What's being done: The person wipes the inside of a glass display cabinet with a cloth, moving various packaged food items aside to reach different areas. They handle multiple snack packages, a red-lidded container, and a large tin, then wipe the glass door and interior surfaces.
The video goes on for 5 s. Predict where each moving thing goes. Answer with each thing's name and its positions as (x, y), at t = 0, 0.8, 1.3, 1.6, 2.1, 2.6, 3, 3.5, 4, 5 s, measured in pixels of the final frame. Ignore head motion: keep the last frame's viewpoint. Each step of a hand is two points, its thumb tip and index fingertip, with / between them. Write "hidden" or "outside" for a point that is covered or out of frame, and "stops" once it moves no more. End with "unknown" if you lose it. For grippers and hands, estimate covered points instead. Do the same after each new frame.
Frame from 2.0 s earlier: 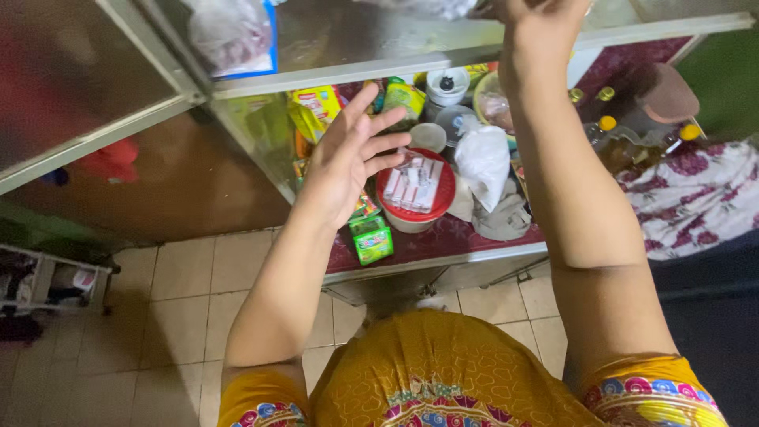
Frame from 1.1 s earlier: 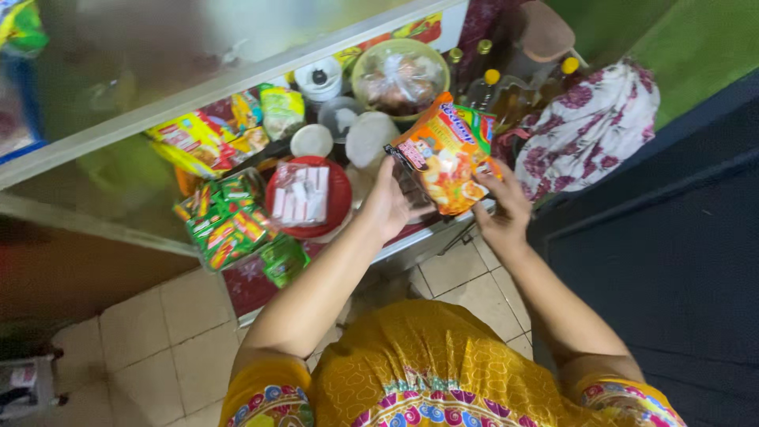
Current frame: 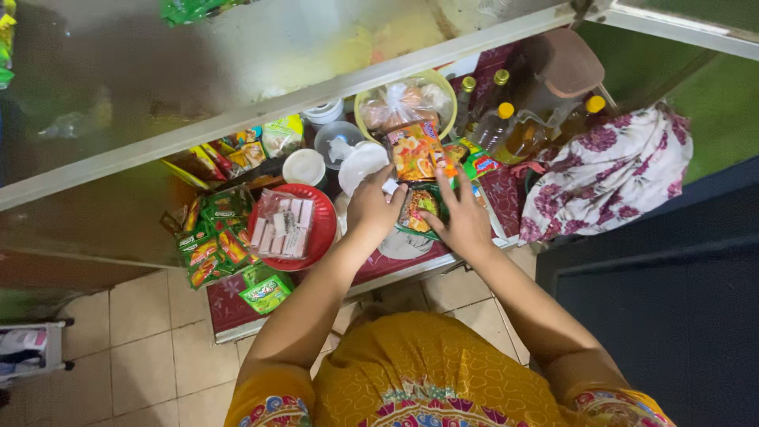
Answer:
bunch of orange and green noodle packets: (420, 160) (388, 167) stops
green packet with white stripe: (199, 9) (199, 9) (199, 9) (253, 83) (344, 209) (301, 144) (191, 196) stops
bunch of blue, yellow and green sachets: outside outside outside outside outside outside outside outside outside (16, 9)
left hand: (405, 187)/(391, 163) (369, 193)/(363, 162) (192, 219)/(165, 187) (206, 222)/(191, 195) (278, 215)/(276, 191) (256, 220)/(250, 196) (121, 232)/(88, 202) outside (18, 148)/outside outside
right hand: (422, 216)/(440, 167) (404, 199)/(425, 158) (220, 29)/outside unknown

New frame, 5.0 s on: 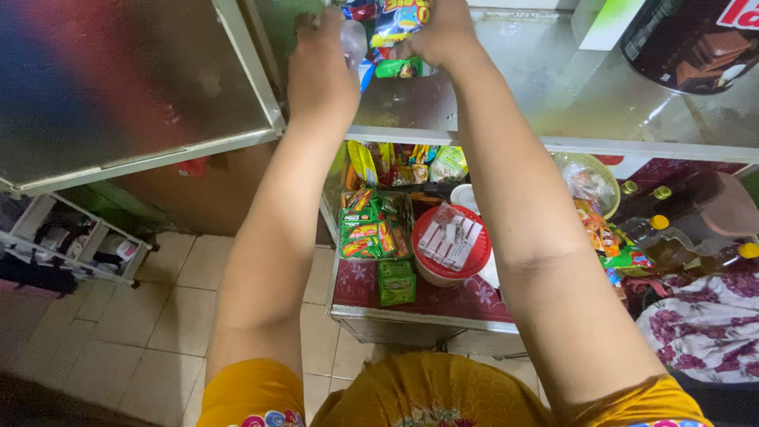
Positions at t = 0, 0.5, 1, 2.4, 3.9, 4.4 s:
clear plastic bag with blue packet: (353, 47) (329, 90) (295, 252) (374, 290) (369, 284) (369, 284)
bunch of blue, yellow and green sachets: (400, 30) (430, 34) (457, 120) (380, 224) stops
blue and red sachet strip: (359, 11) hidden hidden hidden (415, 72) (367, 203)
left hand: (343, 60)/(339, 16) (335, 101)/(300, 64) (300, 260)/(275, 232) (379, 285)/(356, 248) (363, 230)/(342, 200) (336, 229)/(331, 207)
right hand: (393, 58)/(404, 18) (450, 50)/(472, 13) (498, 129)/(539, 83) (382, 254)/(391, 198) (468, 108)/(467, 97) (385, 230)/(378, 217)

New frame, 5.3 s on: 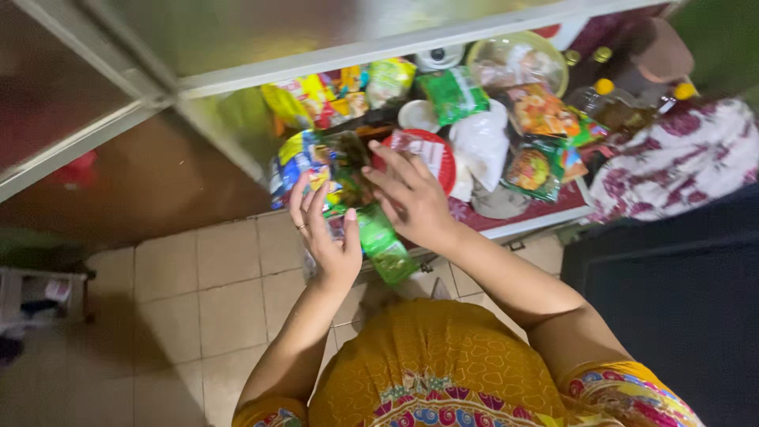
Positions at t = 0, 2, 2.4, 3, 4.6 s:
large dark brown wafer tin: hidden hidden outside outside (658, 194)
left hand: (350, 209)/(323, 183) outside outside (607, 141)/(629, 111) (569, 207)/(585, 177)

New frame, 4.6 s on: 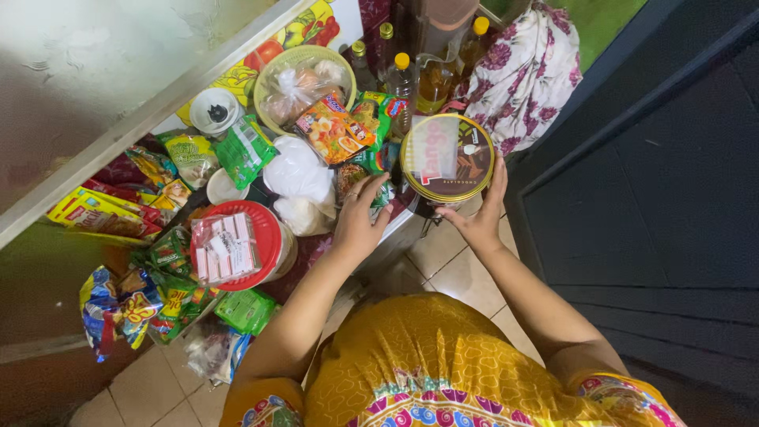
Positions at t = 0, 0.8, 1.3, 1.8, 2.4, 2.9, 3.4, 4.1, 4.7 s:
large dark brown wafer tin: (446, 163) (298, 253) stops
white and green box: hidden hidden hidden (226, 32) (311, 98) (290, 111) stops
grey cloth: (347, 226) (347, 226) (347, 226) (347, 226) (347, 226) (342, 233) (313, 234) (329, 270) (254, 310)
left hand: (388, 206)/(385, 173) (229, 212)/(185, 167) (148, 294)/(94, 261) (192, 288)/(155, 258) (262, 277)/(241, 246) (278, 293)/(263, 264) (293, 255)/(312, 246) (305, 240)/(320, 233) (216, 298)/(237, 254)
right hand: (435, 212)/(504, 159) (165, 71)/outside unknown

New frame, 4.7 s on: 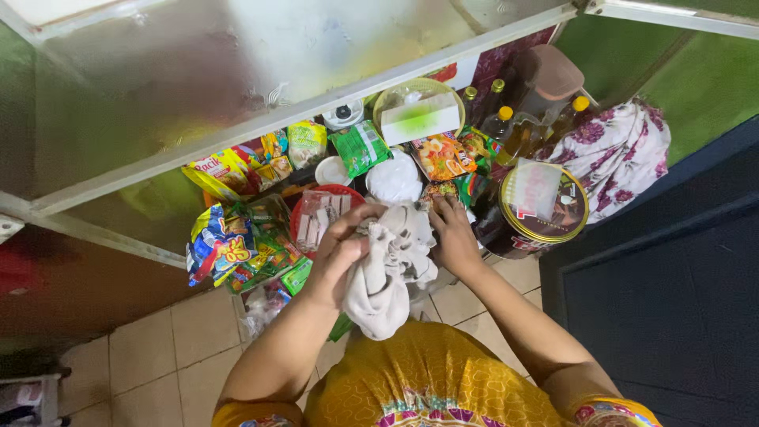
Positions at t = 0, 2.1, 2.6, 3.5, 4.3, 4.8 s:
grey cloth: (387, 267) outside (117, 50) (100, 54) (140, 86) (356, 1)
left hand: (361, 246)/(384, 217) (80, 94)/(16, 57) (18, 108)/outside outside outside outside
right hand: (436, 246)/(429, 212) (395, 36)/outside (148, 117)/(131, 92) (102, 104)/(101, 40) (167, 162)/(110, 124) (405, 33)/(408, 3)

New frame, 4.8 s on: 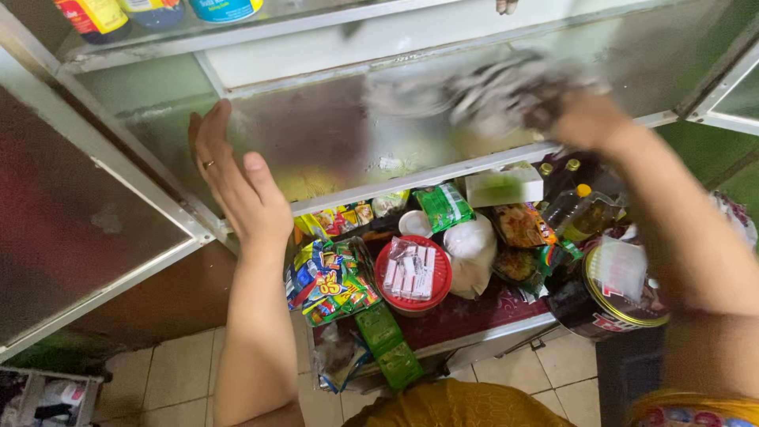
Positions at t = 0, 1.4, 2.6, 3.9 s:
grey cloth: (492, 93) (337, 106) (296, 156) (506, 49)
left hand: (251, 152)/(222, 107) (241, 158)/(220, 114) (247, 262)/(236, 230) (285, 151)/(263, 121)
right hand: (523, 119)/(526, 96) (319, 149)/(307, 110) (347, 196)/(336, 178) (468, 86)/(494, 57)

